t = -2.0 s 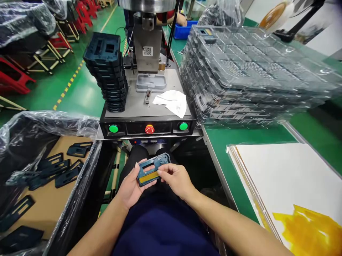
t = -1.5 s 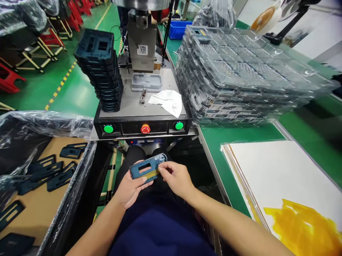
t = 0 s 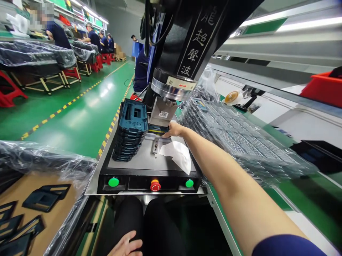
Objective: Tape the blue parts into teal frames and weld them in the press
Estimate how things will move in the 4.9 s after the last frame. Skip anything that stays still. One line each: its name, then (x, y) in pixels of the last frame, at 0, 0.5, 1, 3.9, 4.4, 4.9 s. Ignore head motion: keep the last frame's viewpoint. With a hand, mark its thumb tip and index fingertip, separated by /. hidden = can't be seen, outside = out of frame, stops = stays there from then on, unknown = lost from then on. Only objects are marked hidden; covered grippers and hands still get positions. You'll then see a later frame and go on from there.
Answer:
teal plastic frame: (159, 129) (156, 130) (163, 130) (158, 130) (156, 130) (166, 174)
right hand: (163, 138)/(161, 128) (157, 132)/(157, 128) (163, 175)/(163, 175) (160, 136)/(160, 134) (158, 131)/(158, 134) (172, 176)/(172, 179)

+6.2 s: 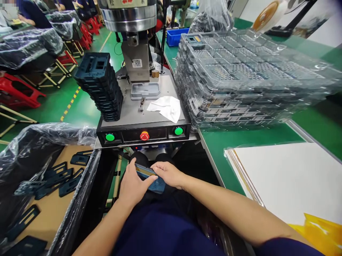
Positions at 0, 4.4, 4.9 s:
teal plastic frame: (150, 178) (203, 52) (203, 52)
yellow tape strip: (145, 171) (207, 50) (207, 50)
right hand: (153, 168)/(150, 173) (332, 236)/(323, 223) (322, 192)/(307, 184)

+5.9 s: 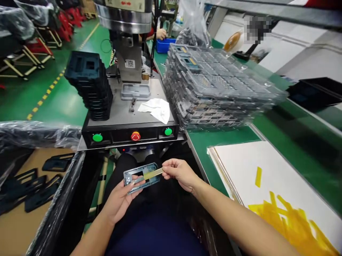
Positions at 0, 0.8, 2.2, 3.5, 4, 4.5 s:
teal plastic frame: (142, 177) (145, 175) (141, 141) (135, 88) (131, 88) (135, 84)
yellow tape strip: (153, 174) (141, 183) (137, 147) (132, 90) (129, 91) (133, 88)
left hand: (135, 181)/(137, 177) (134, 175)/(140, 175) (126, 174)/(130, 174) unknown
right hand: (162, 168)/(164, 166) (156, 186)/(151, 189) (153, 153)/(150, 133) (137, 92)/(137, 87) (132, 96)/(133, 92) (159, 132)/(157, 133)

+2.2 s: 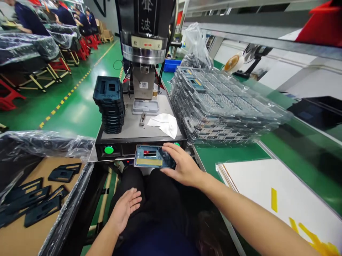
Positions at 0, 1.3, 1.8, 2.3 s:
teal plastic frame: (153, 156) (145, 104) (142, 104) (147, 102)
yellow tape strip: (149, 162) (143, 106) (140, 107) (145, 105)
right hand: (163, 169)/(161, 148) (147, 108)/(147, 103) (142, 112)/(143, 108) (168, 147)/(166, 148)

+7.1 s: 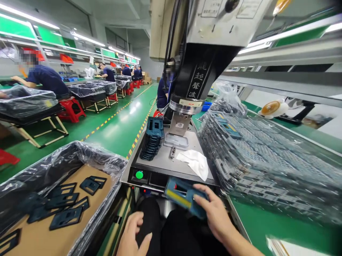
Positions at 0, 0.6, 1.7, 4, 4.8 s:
teal plastic frame: (185, 196) (176, 238) (170, 242) (173, 248) (170, 246)
yellow tape strip: (178, 198) (172, 234) (169, 236) (171, 238) (167, 240)
left hand: (148, 231)/(144, 215) (169, 236)/(163, 231) (171, 230)/(157, 224) unknown
right hand: (195, 196)/(194, 187) (193, 208)/(182, 216) (179, 241)/(176, 230) (180, 228)/(180, 234) (178, 236)/(175, 235)

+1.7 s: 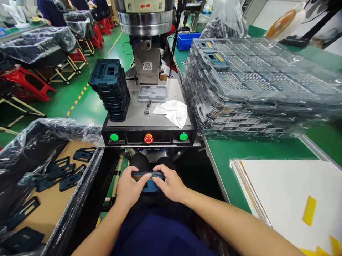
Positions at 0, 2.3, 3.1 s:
right hand: (155, 178)/(153, 172) (156, 170)/(157, 173) (154, 175)/(154, 174)

